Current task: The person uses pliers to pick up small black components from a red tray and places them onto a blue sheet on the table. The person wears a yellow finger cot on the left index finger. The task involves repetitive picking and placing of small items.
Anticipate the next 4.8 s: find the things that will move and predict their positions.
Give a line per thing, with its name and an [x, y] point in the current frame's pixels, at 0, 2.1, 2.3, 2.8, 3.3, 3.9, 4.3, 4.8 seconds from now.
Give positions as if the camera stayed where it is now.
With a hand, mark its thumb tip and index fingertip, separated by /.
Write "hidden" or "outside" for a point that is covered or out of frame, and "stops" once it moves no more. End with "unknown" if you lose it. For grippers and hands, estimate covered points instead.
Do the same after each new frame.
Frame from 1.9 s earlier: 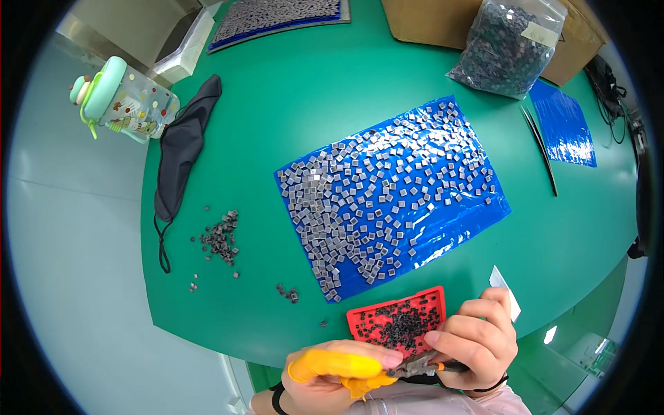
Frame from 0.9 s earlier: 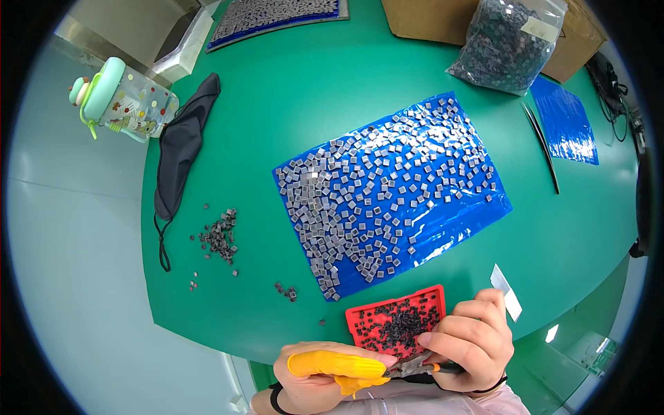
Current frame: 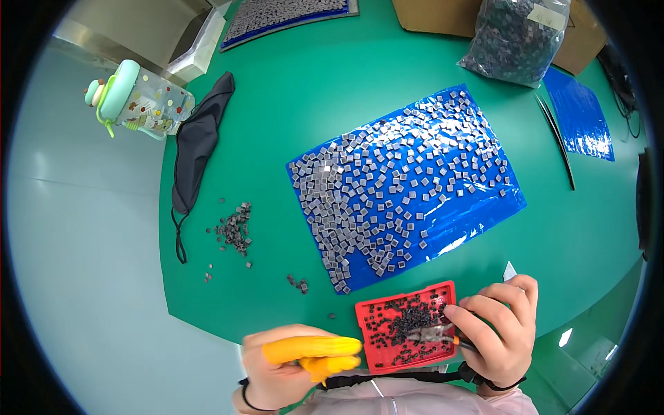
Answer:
left hand: [350, 357]/[343, 340] [311, 301]/[328, 274] [313, 304]/[331, 276] [323, 301]/[338, 273] [326, 302]/[345, 272] [306, 299]/[310, 268] [263, 309]/[263, 288] [267, 299]/[270, 283]

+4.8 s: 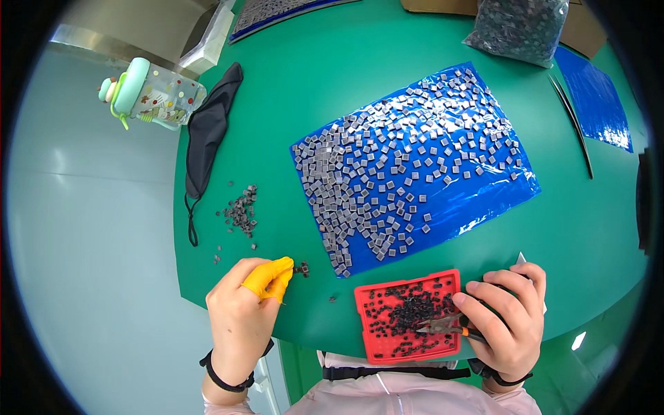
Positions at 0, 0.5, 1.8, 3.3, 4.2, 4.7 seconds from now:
orange-handled pliers: [453, 328] [443, 347] [425, 362] [436, 358] [438, 333] [440, 334]
small dark square component: [294, 269] hidden [385, 362] [386, 356] hidden hidden
left hand: [273, 281]/[276, 265] [358, 351]/[350, 336] [376, 358]/[384, 350] [380, 358]/[380, 336] [320, 300]/[338, 273] [313, 301]/[333, 271]
right hand: [467, 321]/[463, 299] [453, 339]/[449, 316] [432, 350]/[428, 330] [444, 342]/[442, 322] [461, 321]/[450, 308] [461, 319]/[449, 305]

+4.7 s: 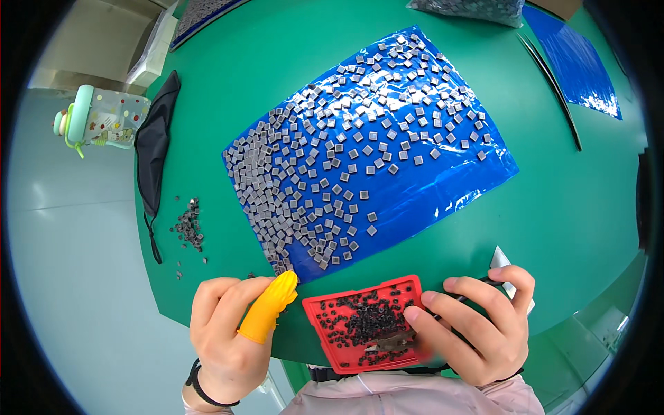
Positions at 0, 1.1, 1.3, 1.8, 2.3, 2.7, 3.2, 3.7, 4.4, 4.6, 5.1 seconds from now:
orange-handled pliers: [407, 342] [414, 341] [415, 341] [391, 373] [379, 368] [383, 371] [392, 372] [388, 375] [397, 378] stops
small dark square component: hidden [250, 282] [251, 284] [332, 362] [343, 367] [348, 372] [351, 374] [354, 376] [358, 380] [354, 380] [355, 374]
left hand: [268, 312]/[279, 283] [235, 297]/[228, 282] [239, 296]/[234, 280] [312, 360]/[298, 339] [314, 361]/[304, 339] [320, 366]/[311, 347] [315, 371]/[319, 350] [336, 371]/[338, 364] [337, 372]/[329, 369] [336, 367]/[334, 361] [335, 369]/[329, 354]
right hand: [432, 324]/[415, 312] [429, 327]/[419, 311] [431, 329]/[422, 307] [408, 359]/[383, 339] [396, 355]/[367, 333] [400, 363]/[370, 337] [401, 366]/[383, 342] [400, 368]/[376, 345] [404, 374]/[385, 347] [403, 376]/[384, 349] [405, 366]/[387, 343]

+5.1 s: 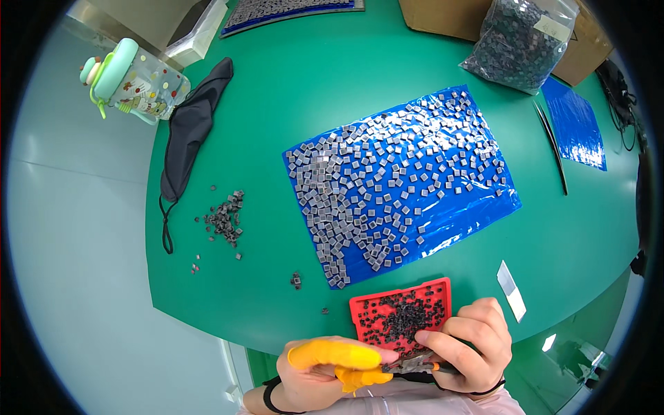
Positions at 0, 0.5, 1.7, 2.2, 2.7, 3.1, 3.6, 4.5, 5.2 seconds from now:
orange-handled pliers: [425, 364] [428, 367] [442, 333] [442, 333] [442, 334] [441, 334] [443, 330] [432, 363] [373, 359]
small dark square component: hidden hidden hidden hidden hidden hidden [287, 280] [379, 358] hidden
left hand: [370, 364]/[364, 351] [373, 369]/[370, 351] [316, 280]/[322, 254] [311, 279]/[324, 248] [313, 288]/[338, 261] [305, 283]/[332, 253] [275, 291]/[276, 270] [373, 362]/[369, 337] [326, 341]/[308, 312]
right hand: [426, 360]/[422, 334] [428, 364]/[427, 334] [456, 320]/[446, 303] [455, 321]/[444, 302] [455, 322]/[444, 303] [454, 324]/[443, 303] [456, 323]/[448, 299] [441, 351]/[432, 323] [398, 348]/[392, 325]

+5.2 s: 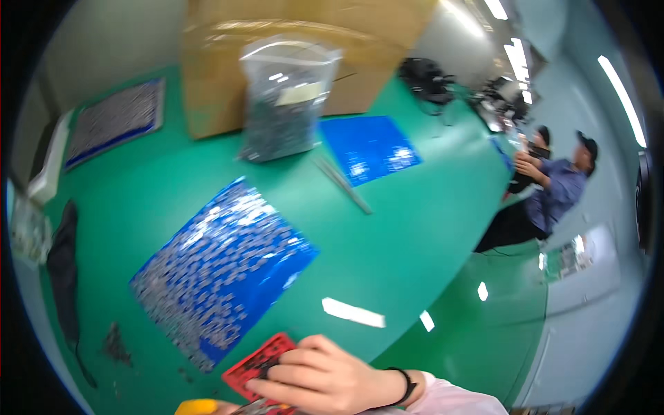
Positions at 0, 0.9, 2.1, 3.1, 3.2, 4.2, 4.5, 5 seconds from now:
orange-handled pliers: [265, 408] hidden hidden [301, 390] [304, 391] [313, 367] [314, 371] [313, 373]
left hand: [234, 412]/[209, 397] [222, 406]/[225, 396] [219, 406]/[209, 394] [260, 402]/[259, 395] [265, 403]/[265, 396] [185, 380]/[183, 356] [193, 372]/[189, 349] [188, 364]/[194, 343]
right hand: [281, 394]/[256, 380] [283, 400]/[270, 390] [281, 398]/[264, 388] [309, 381]/[282, 371] [312, 381]/[285, 372] [324, 354]/[298, 347] [323, 357]/[298, 352] [320, 357]/[297, 354]

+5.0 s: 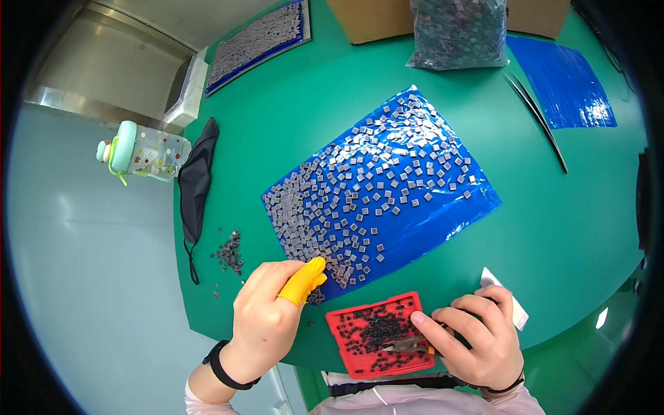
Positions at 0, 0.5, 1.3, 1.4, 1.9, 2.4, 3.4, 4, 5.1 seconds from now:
orange-handled pliers: [420, 347] [420, 347] [422, 346] [420, 346] [426, 337] [439, 335] [384, 362] hidden hidden
small dark square component: hidden hidden hidden hidden [292, 297] [306, 315] [344, 357] hidden hidden
left hand: [298, 286]/[312, 268] [301, 298]/[322, 270] [298, 297]/[317, 273] [289, 293]/[303, 268] [275, 299]/[278, 288] [275, 339]/[274, 333] [333, 348]/[323, 309] [309, 324]/[311, 301] [303, 334]/[328, 324]
right hand: [441, 330]/[417, 319] [441, 333]/[418, 318] [439, 332]/[419, 318] [439, 332]/[418, 318] [445, 336]/[425, 313] [456, 334]/[437, 307] [402, 359]/[372, 327] [354, 380]/[354, 367] [363, 390]/[363, 383]

